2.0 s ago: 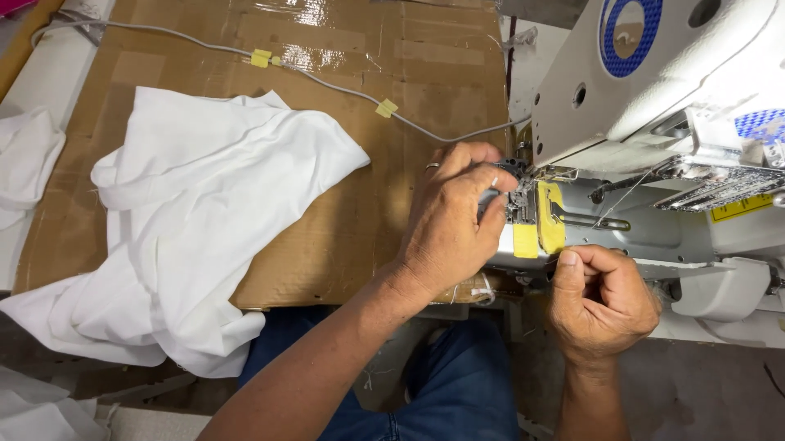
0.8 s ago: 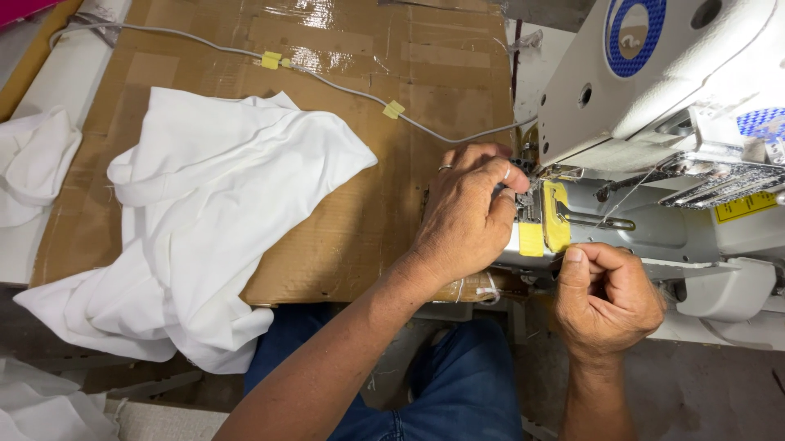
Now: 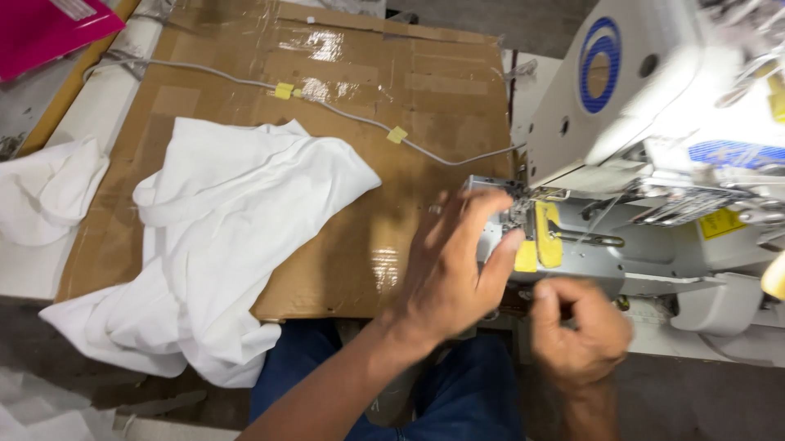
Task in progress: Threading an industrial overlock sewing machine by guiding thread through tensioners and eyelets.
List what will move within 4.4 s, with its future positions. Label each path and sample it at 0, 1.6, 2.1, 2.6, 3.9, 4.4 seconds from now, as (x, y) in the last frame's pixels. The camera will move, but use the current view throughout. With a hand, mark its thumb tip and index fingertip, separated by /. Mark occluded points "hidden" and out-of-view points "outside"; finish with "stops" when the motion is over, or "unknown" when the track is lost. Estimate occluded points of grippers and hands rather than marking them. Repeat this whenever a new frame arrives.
white sewing thread: (581, 239) hidden (635, 246) (551, 210) (522, 233) (523, 235)

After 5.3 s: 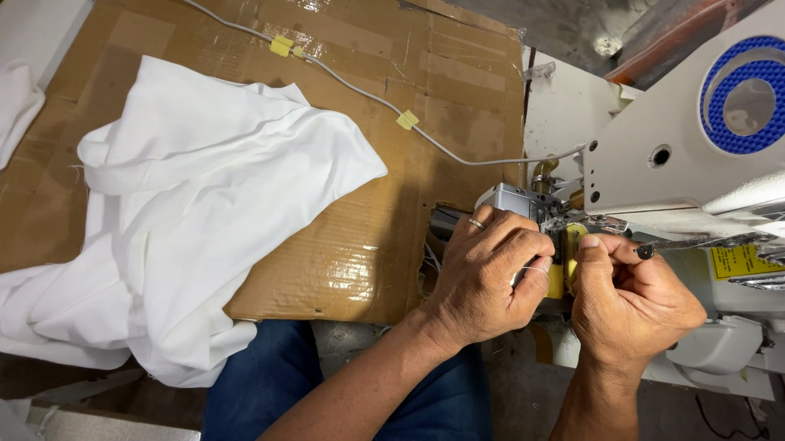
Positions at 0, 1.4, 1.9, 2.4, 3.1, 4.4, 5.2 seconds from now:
white sewing thread: (546, 267) (559, 227) (559, 228) (561, 229) (560, 258) (555, 274) (547, 283)
left hand: (536, 255)/(544, 256) (573, 225)/(564, 227) (561, 229)/(560, 227) (553, 229)/(556, 232) (531, 278)/(543, 276) (509, 317)/(503, 341) (512, 330)/(514, 340)
right hand: (597, 235)/(590, 258) (571, 273)/(602, 265) (567, 251)/(580, 243) (576, 235)/(575, 237) (541, 323)/(546, 318) (590, 236)/(585, 236) (574, 219)/(579, 221)

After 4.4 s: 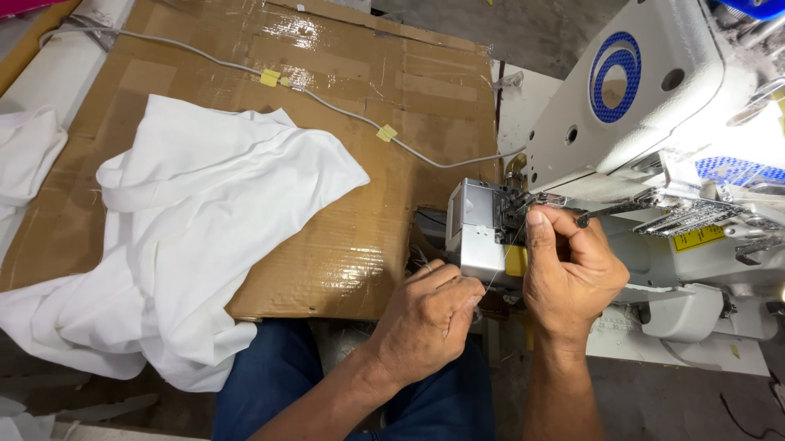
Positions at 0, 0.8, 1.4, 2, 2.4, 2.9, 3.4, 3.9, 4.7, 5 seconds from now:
white sewing thread: (510, 247) (502, 256) (499, 280) (515, 273) (539, 238) (539, 275) (525, 238) (519, 239) (518, 219) (517, 218)
left hand: (472, 289)/(468, 311) (475, 300)/(478, 308) (468, 318)/(468, 330) (494, 259)/(486, 274) (491, 226)/(508, 207) (498, 230)/(506, 214) (497, 228)/(501, 226) (515, 234)/(515, 240) (385, 240)/(392, 223) (385, 244)/(391, 230)
right hand: (538, 212)/(535, 214) (520, 197)/(526, 199) (509, 276)/(502, 258) (524, 278)/(522, 280) (535, 237)/(540, 246) (547, 284)/(551, 286) (530, 241)/(533, 245) (522, 243)/(526, 243) (519, 221)/(521, 232) (521, 222)/(523, 227)

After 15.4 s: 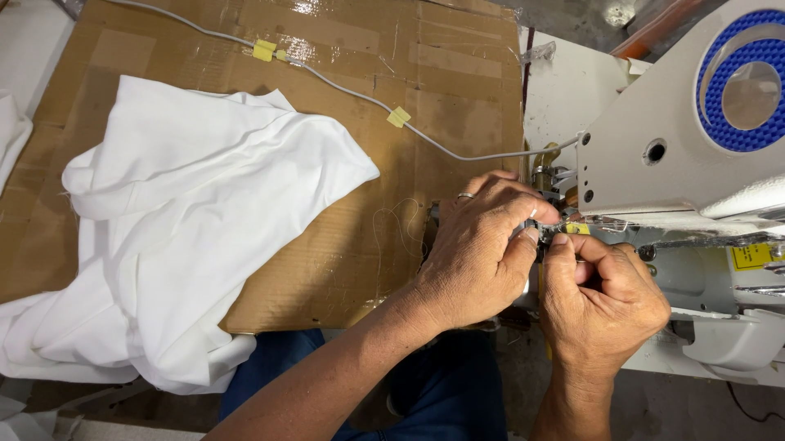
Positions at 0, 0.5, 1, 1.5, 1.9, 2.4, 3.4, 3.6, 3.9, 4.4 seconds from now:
left hand: (520, 235)/(550, 222) (523, 233)/(550, 225) (528, 237)/(554, 227) (535, 232)/(547, 213) (552, 240)/(549, 233) (553, 232)/(546, 230) (407, 204)/(398, 193) stops
right hand: (569, 238)/(562, 245) (567, 237)/(562, 246) (562, 235)/(562, 243) (563, 240)/(566, 246) (553, 250)/(558, 256) (554, 242)/(556, 244) (565, 243)/(561, 255) (564, 243)/(561, 247) stops

